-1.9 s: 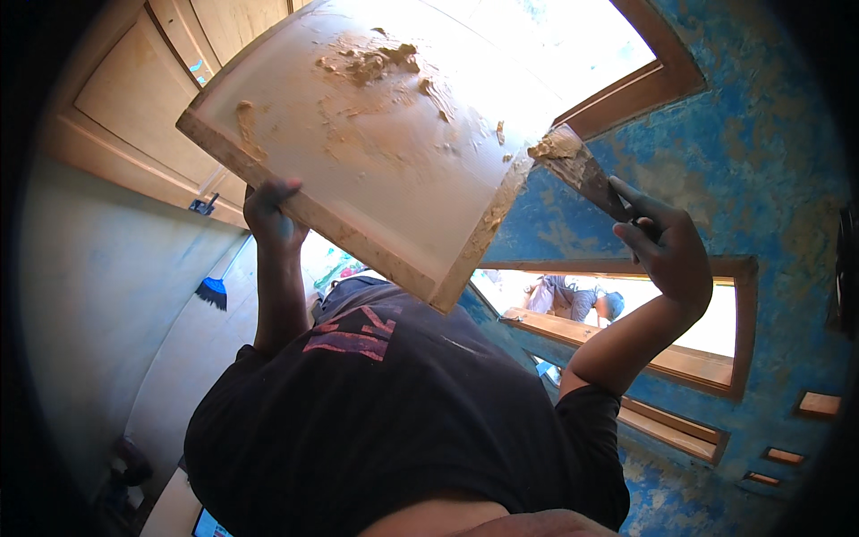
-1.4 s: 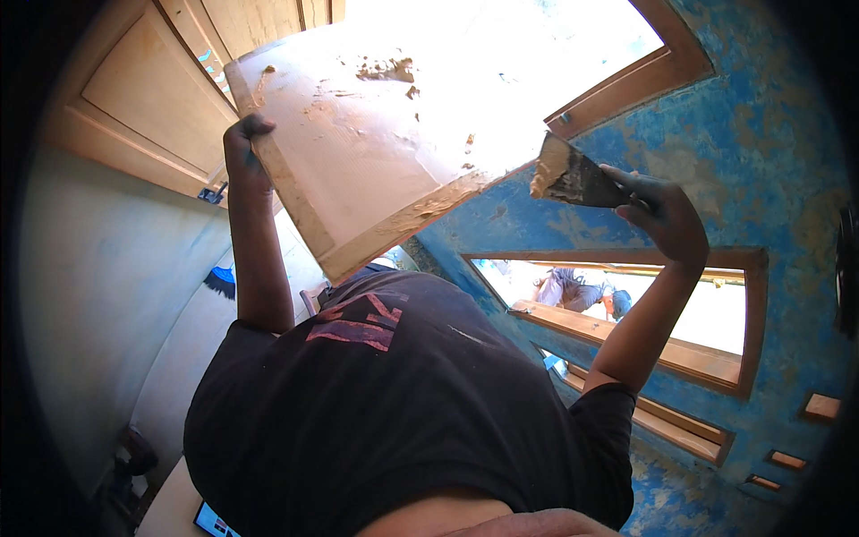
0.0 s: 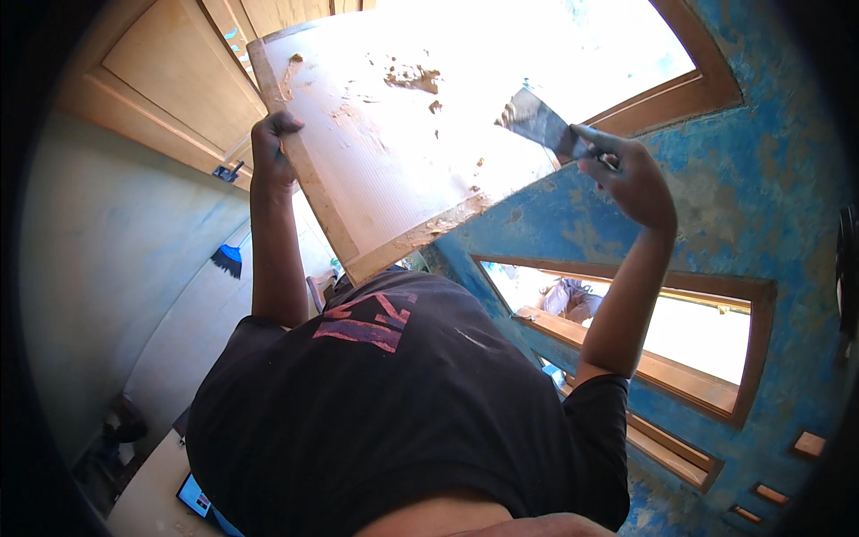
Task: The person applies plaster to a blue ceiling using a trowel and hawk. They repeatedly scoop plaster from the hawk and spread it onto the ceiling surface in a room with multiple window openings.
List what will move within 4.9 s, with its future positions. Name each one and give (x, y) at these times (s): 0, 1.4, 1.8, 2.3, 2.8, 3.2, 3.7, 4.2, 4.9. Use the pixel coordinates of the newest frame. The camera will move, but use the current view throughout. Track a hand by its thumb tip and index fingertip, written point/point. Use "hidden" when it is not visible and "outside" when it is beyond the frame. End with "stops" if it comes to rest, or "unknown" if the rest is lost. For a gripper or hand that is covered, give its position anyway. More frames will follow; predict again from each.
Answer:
white square plaster board: (400, 128) (382, 123) (374, 119) (367, 123) (367, 121) (364, 110) (386, 94) (393, 102) (392, 92)
metal putty knife: (553, 132) (508, 119) (500, 89) (479, 98) (475, 112) (455, 125) hidden hidden hidden
left hand: (292, 124)/(307, 111) (294, 131)/(302, 102) (297, 133)/(308, 100) (302, 134)/(309, 101) (308, 130)/(317, 103) (331, 130)/(334, 97) (298, 147)/(307, 125) (318, 143)/(326, 126) (310, 139)/(321, 130)
right hand: (590, 160)/(585, 129) (532, 158)/(538, 130) (521, 125)/(531, 98) (504, 136)/(511, 107) (503, 151)/(511, 118) (485, 175)/(487, 135) (827, 366)/(835, 335) unknown

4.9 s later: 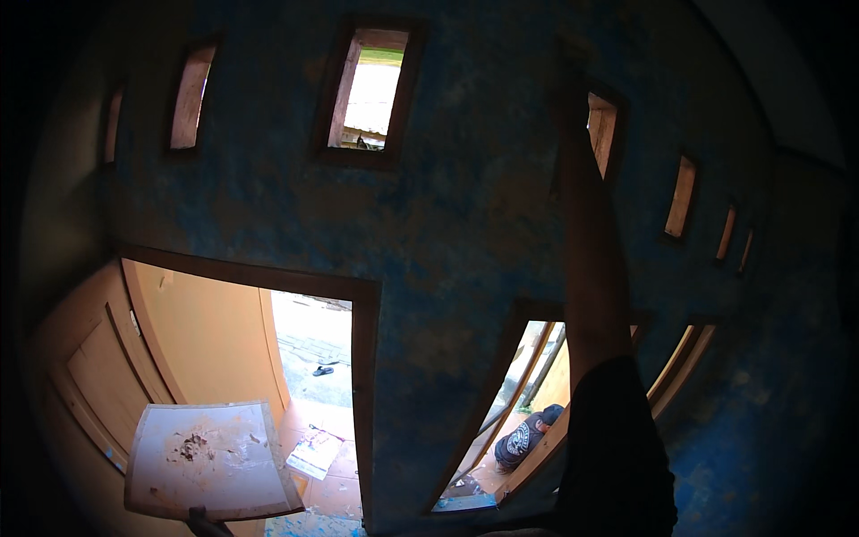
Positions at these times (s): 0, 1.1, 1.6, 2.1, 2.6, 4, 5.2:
metal putty knife: (572, 70) (566, 61) (578, 41) (568, 70) (611, 82) (593, 86) (586, 75)
left hand: (191, 508)/(194, 501) (194, 507)/(189, 492) (193, 504)/(190, 492) (194, 499)/(196, 491) (196, 505)/(189, 490) (201, 496)/(195, 483) (199, 501)/(193, 493)
right hand: (534, 64)/(553, 51) (554, 66)/(563, 62) (564, 37)/(570, 31) (580, 60)/(584, 52) (626, 89)/(625, 85) (630, 64)/(639, 65) (570, 85)/(579, 73)

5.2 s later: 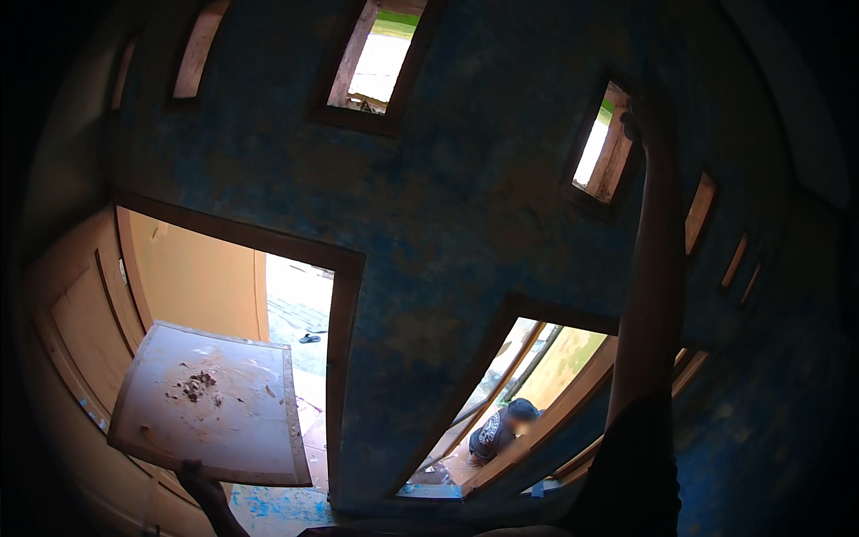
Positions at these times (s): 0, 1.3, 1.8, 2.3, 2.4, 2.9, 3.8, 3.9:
metal putty knife: (636, 83) (594, 75) (624, 47) (630, 46) (634, 82) (629, 27) (647, 88) (644, 90)
left hand: (189, 461)/(182, 452) (186, 468)/(176, 450) (187, 462)/(178, 445) (186, 460)/(176, 442) (191, 459)/(178, 442) (199, 455)/(188, 435) (190, 467)/(177, 446) (191, 467)/(177, 447)
right hand: (624, 88)/(630, 80) (589, 74)/(600, 64) (625, 68)/(634, 59) (641, 52)/(650, 42) (648, 85)/(656, 74) (663, 56)/(672, 43) (660, 104)/(663, 85) (662, 111)/(665, 93)

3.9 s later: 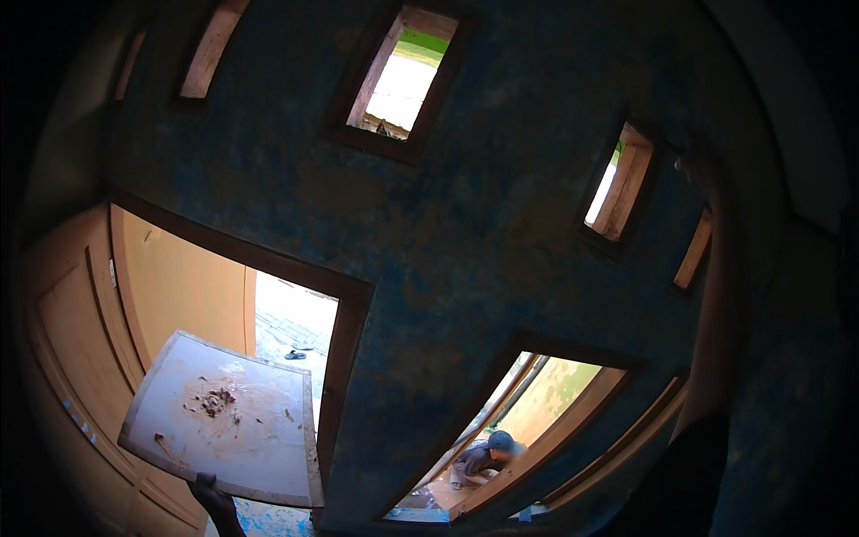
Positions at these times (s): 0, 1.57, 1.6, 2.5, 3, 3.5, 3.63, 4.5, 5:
white square plaster board: (225, 418) (223, 436) (224, 434) (220, 431) stops
metal putty knife: (668, 142) (357, 381) (359, 382) (352, 404) (352, 419) (360, 311) (353, 230) (423, 196) (398, 211)
left hand: (208, 477)/(192, 454) (233, 494)/(204, 484) (233, 493)/(204, 483) (224, 494)/(199, 480) (220, 486)/(198, 470) (219, 489)/(194, 468) (218, 489)/(196, 471) (228, 492)/(202, 476) (223, 493)/(204, 482)
right hand: (683, 162)/(685, 145) (396, 406)/(378, 387) (395, 407)/(377, 388) (387, 428)/(373, 411) (385, 447)/(372, 426) (386, 339)/(382, 322) (373, 252)/(365, 230) (446, 215)/(446, 202) (394, 200)/(399, 197)

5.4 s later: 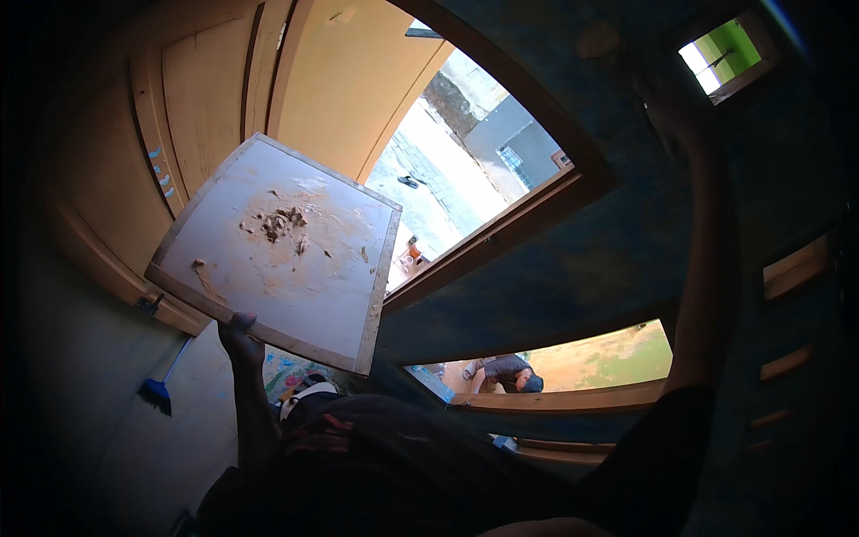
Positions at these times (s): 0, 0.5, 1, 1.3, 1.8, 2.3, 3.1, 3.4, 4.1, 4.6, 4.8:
metal putty knife: (631, 70) (674, 79) (599, 60) (629, 81) (653, 121) (607, 61) (651, 52) (621, 32) (606, 41) (570, 38) (622, 95)
right hand: (642, 77)/(655, 72) (695, 155)/(699, 144) (632, 111)/(636, 94) (663, 116)/(665, 97) (667, 155)/(671, 133) (616, 75)/(614, 93) (667, 100)/(677, 93) (634, 82)/(642, 68) (622, 106)/(619, 79) (598, 83)/(591, 57) (623, 126)/(618, 98)

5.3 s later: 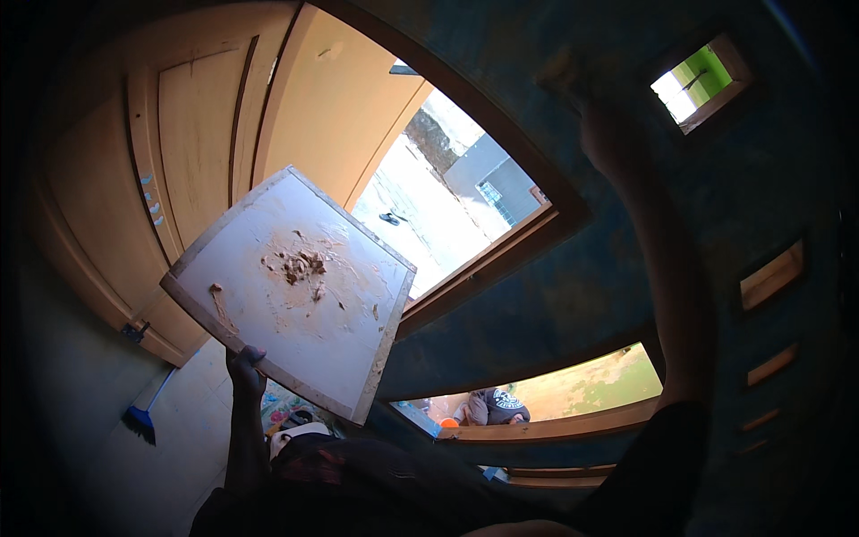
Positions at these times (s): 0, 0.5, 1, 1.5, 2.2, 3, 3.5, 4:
metal putty knife: (569, 86) (583, 350) (447, 393) (415, 368) (426, 360) (429, 412) (424, 430) (446, 436)
left hand: (255, 351)/(239, 321) (252, 359)/(231, 322) (248, 340)/(243, 330) (254, 350)/(242, 325) (259, 354)/(239, 320) (253, 347)/(249, 310) stops
right hand: (600, 138)/(596, 115) (583, 375)/(590, 349) (448, 434)/(454, 410) (426, 410)/(431, 377) (438, 401)/(434, 383) (430, 453)/(437, 428) (417, 475)/(423, 453) (444, 472)/(449, 453)

